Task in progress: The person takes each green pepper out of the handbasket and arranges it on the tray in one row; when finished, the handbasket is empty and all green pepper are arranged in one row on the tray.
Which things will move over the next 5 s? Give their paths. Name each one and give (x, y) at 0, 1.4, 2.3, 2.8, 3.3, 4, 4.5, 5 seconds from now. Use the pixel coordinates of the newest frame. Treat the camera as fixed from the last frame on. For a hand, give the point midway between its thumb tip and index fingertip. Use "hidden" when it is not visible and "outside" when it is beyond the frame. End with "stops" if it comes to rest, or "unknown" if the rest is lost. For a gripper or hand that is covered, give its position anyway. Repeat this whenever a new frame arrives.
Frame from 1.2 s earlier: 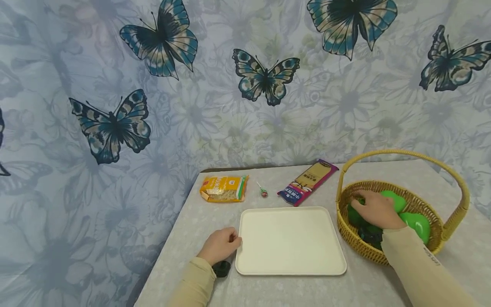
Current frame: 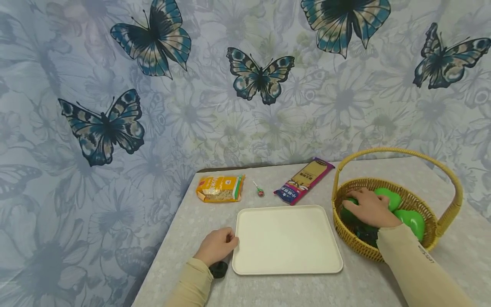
green bell pepper: (351, 211) (350, 207) (349, 207) (350, 204) (349, 204) (349, 204) (349, 204) (353, 195)
right hand: (337, 197) (339, 195) (340, 195) (339, 195) (338, 196) (338, 199) (338, 198) (343, 189)

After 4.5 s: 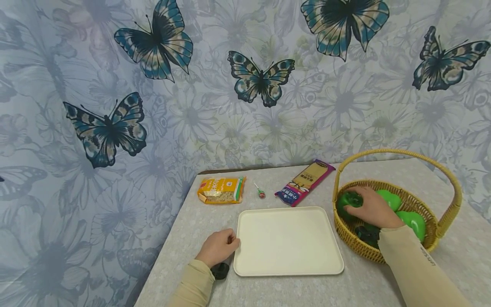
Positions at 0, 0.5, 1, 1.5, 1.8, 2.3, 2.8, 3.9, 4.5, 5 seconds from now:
green bell pepper: (350, 206) (353, 196) (359, 194) (322, 205) (291, 212) (259, 216) (251, 215) stops
right hand: (339, 199) (343, 190) (351, 186) (313, 198) (279, 206) (246, 212) (238, 211) (237, 209) (242, 201) (317, 171)

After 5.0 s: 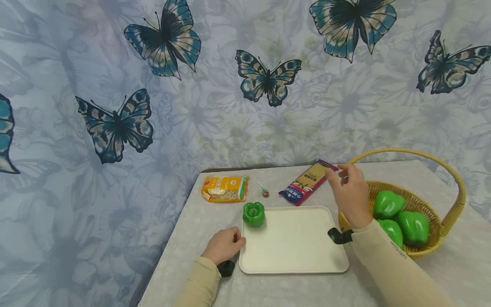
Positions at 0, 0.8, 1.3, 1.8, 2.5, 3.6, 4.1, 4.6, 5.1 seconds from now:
green bell pepper: (388, 204) (388, 204) (381, 201) (366, 201) (364, 200) (361, 199) (360, 199) stops
right hand: (323, 171) (383, 179) (369, 187) (360, 189) (360, 191) (352, 191) (348, 193) stops

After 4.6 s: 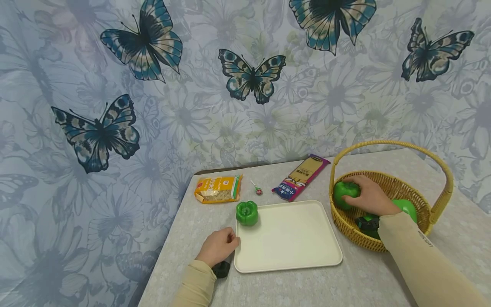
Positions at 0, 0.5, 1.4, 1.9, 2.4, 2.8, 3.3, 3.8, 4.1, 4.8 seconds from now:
green bell pepper: (346, 194) (346, 196) (346, 196) (347, 194) (350, 189) (314, 201) (276, 213) (273, 211) stops
right hand: (336, 188) (336, 189) (333, 190) (336, 186) (339, 182) (304, 196) (266, 211) (263, 206) stops

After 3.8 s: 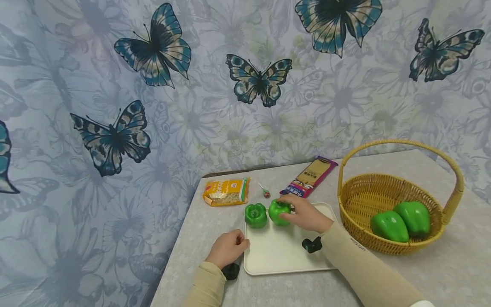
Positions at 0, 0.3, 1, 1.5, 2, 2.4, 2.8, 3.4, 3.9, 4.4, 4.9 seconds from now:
green bell pepper: (390, 227) (390, 227) (390, 227) (390, 227) (390, 227) (390, 227) (390, 227) (390, 227) (390, 227) (386, 216) (385, 218)
right hand: (271, 208) (271, 207) (270, 206) (273, 205) (303, 194) (340, 184) (351, 200) (352, 203) (355, 197) (360, 190) (357, 195)

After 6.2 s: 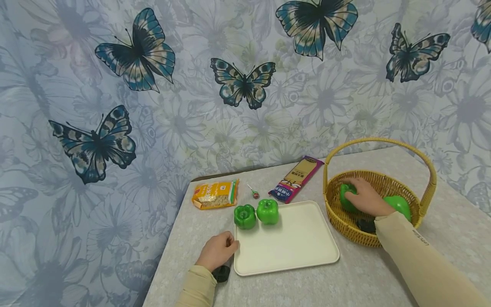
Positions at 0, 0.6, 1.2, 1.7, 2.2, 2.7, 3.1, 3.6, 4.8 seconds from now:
green bell pepper: (351, 198) (349, 196) (350, 190) (349, 185) (336, 187) (302, 203) (294, 206) (291, 208) (291, 210)
right hand: (336, 186) (336, 189) (340, 181) (341, 178) (329, 180) (293, 197) (285, 202) (284, 204) (300, 194)

